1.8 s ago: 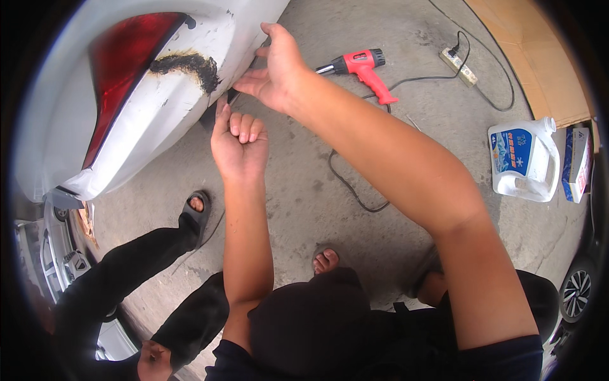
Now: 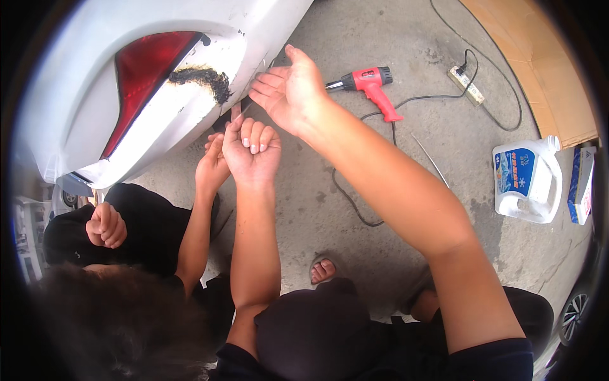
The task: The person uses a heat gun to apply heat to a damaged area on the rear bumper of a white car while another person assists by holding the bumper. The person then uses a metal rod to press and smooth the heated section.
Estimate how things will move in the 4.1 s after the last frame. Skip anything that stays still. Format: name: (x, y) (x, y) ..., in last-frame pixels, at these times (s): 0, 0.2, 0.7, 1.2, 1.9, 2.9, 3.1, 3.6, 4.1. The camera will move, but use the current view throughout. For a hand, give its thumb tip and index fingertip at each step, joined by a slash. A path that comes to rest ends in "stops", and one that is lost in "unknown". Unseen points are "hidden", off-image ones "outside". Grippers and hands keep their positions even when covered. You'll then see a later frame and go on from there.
thin black plastic welding rod: (219, 233) (219, 233) (219, 233) (219, 233) (219, 233) (219, 233) (219, 233) (219, 233) (238, 217)
left hand: (239, 117)/(238, 128) (238, 117)/(236, 140) (233, 119)/(238, 106) (233, 120)/(243, 101) (228, 116)/(231, 129) (230, 124)/(234, 127) (244, 126)/(249, 114) (234, 209)/(228, 201) (239, 214)/(236, 211)
right hand: (290, 46)/(271, 73) (278, 40)/(266, 70) (292, 41)/(281, 52) (266, 82)/(257, 81) (265, 90)/(257, 87) (349, 130)/(347, 127) (332, 121)/(328, 114) (376, 137)/(377, 120) (409, 143)/(413, 131)

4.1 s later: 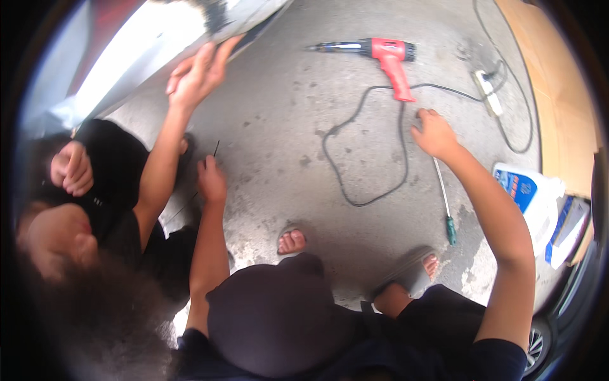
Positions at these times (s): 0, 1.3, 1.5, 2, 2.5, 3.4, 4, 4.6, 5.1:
red heat gun: (388, 50) (387, 52) (401, 55) (536, 47) (557, 67) (466, 79) (440, 61) (407, 56) (338, 28)
thin black plastic welding rod: (204, 181) (296, 132) (301, 126) (487, 71) (450, 69) (437, 121) (431, 132) (481, 97) (553, 65)
left hand: (213, 164)/(210, 160) (303, 122)/(306, 105) (301, 122)/(306, 113) (537, 23)/(536, 43) (418, 8)/(434, 11) (455, 111)/(445, 70) (446, 124)/(449, 110) (451, 128)/(448, 111) (398, 107)/(401, 86)
right hand: (414, 129)/(421, 117) (388, 76)/(397, 70) (398, 79)/(399, 77) (527, 69)/(527, 74) (539, 82)/(541, 93) (459, 99)/(500, 71) (448, 134)/(467, 97) (516, 78)/(504, 73) unknown

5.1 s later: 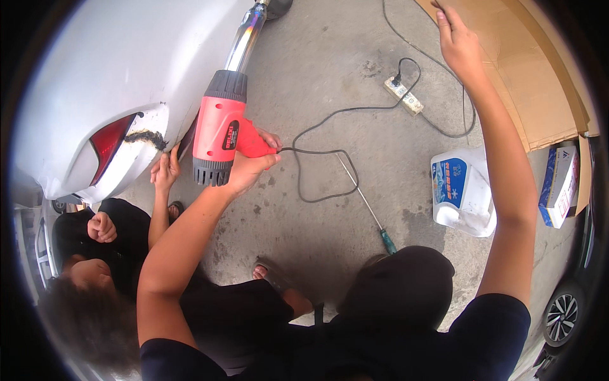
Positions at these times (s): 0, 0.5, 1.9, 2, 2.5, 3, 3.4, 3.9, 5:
red heat gun: (221, 126) (223, 162) (225, 230) (222, 231) (216, 231) (206, 230) (205, 231) (196, 231) (191, 219)
thin black plastic welding rod: (449, 27) (384, 54) (289, 118) (285, 119) (288, 114) (282, 116) (276, 118) (269, 121) (267, 119)
left hand: (277, 159)/(271, 145) (255, 167)/(250, 160) (248, 224)/(241, 213) (245, 224)/(238, 214) (238, 224)/(234, 213) (228, 221)/(224, 210) (228, 223)/(225, 211) (223, 224)/(219, 212) (218, 213)/(215, 202)
right hand: (441, 14)/(436, 3) (349, 54)/(353, 51) (280, 116)/(274, 103) (277, 116)/(272, 107) (266, 103)/(271, 103) (260, 109)/(263, 108) (251, 113)/(253, 108) (249, 116)/(256, 114) (246, 112)/(253, 110)

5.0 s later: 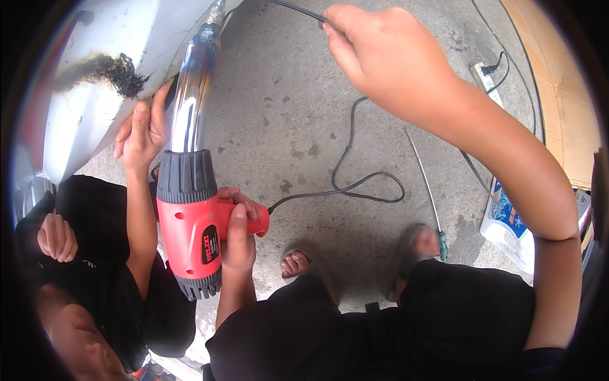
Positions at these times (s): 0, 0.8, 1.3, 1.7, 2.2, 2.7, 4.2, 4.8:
thin black plastic welding rod: (381, 62) (381, 60) (381, 57) (378, 60) (380, 52) (385, 49) (390, 48) (379, 47)
right hand: (338, 36)/(353, 37) (330, 32)/(334, 26) (328, 32)/(328, 23) (327, 37)/(322, 23) (331, 33)/(318, 16) (334, 26)/(321, 12) (343, 19)/(347, 21) (334, 25)/(346, 28)

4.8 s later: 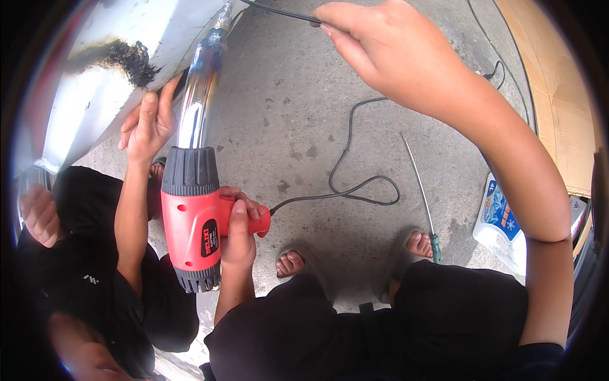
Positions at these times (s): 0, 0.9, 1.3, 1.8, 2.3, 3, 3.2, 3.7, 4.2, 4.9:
thin black plastic welding rod: (381, 54) (386, 56) (396, 51) (401, 49) (401, 46) (400, 50) (403, 51) (403, 48) (402, 48) (398, 52)
right hand: (340, 32)/(351, 36) (329, 31)/(319, 16) (345, 24)/(349, 25) (347, 16)/(346, 14) (348, 14)/(342, 9) (342, 18)/(331, 5) (345, 19)/(334, 6) (344, 16)/(336, 4) (342, 17)/(336, 8) (346, 20)/(347, 16)

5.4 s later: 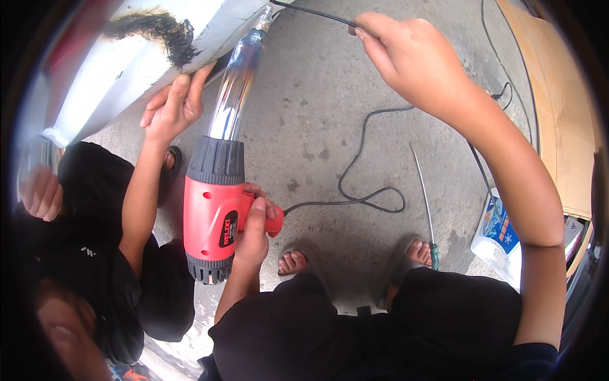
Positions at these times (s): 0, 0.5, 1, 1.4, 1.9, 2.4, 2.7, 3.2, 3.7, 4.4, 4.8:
thin black plastic welding rod: (414, 69) (411, 68) (410, 71) (408, 72) (406, 70) (405, 72) (405, 75) (403, 75) stops
right hand: (361, 36)/(361, 29) (358, 37)/(357, 30) (356, 39)/(355, 31) (354, 40)/(354, 33) (351, 40)/(351, 33) (349, 41)/(345, 34) (347, 44)/(342, 34) (345, 44)/(340, 35) (345, 44)/(340, 35) (348, 45)/(349, 41) (336, 49)/(332, 40)

